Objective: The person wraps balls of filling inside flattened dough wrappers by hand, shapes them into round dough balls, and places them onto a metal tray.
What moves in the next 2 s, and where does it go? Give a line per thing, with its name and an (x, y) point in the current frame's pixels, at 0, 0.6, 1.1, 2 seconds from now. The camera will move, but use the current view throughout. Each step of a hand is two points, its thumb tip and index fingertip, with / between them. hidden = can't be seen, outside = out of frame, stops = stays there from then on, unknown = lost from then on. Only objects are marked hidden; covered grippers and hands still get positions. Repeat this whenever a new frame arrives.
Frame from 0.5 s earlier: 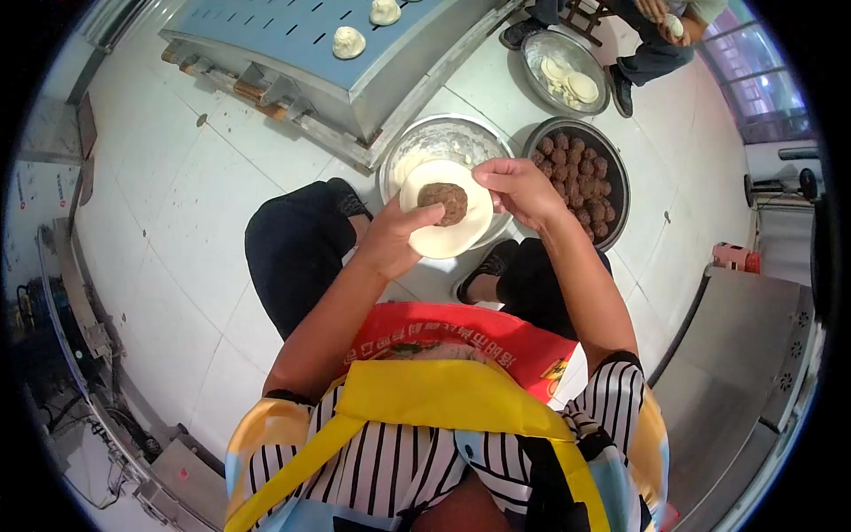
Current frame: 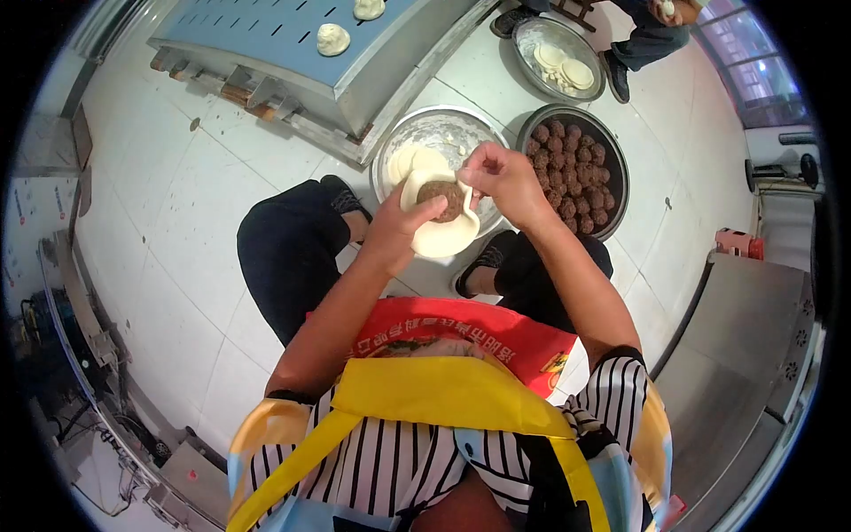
left hand: (442, 200)/(444, 179) (439, 192)/(436, 170) (436, 184)/(431, 157) (428, 203)/(424, 180)
right hand: (461, 177)/(467, 176) (458, 182)/(460, 179) (459, 175)/(462, 171) (453, 194)/(454, 192)

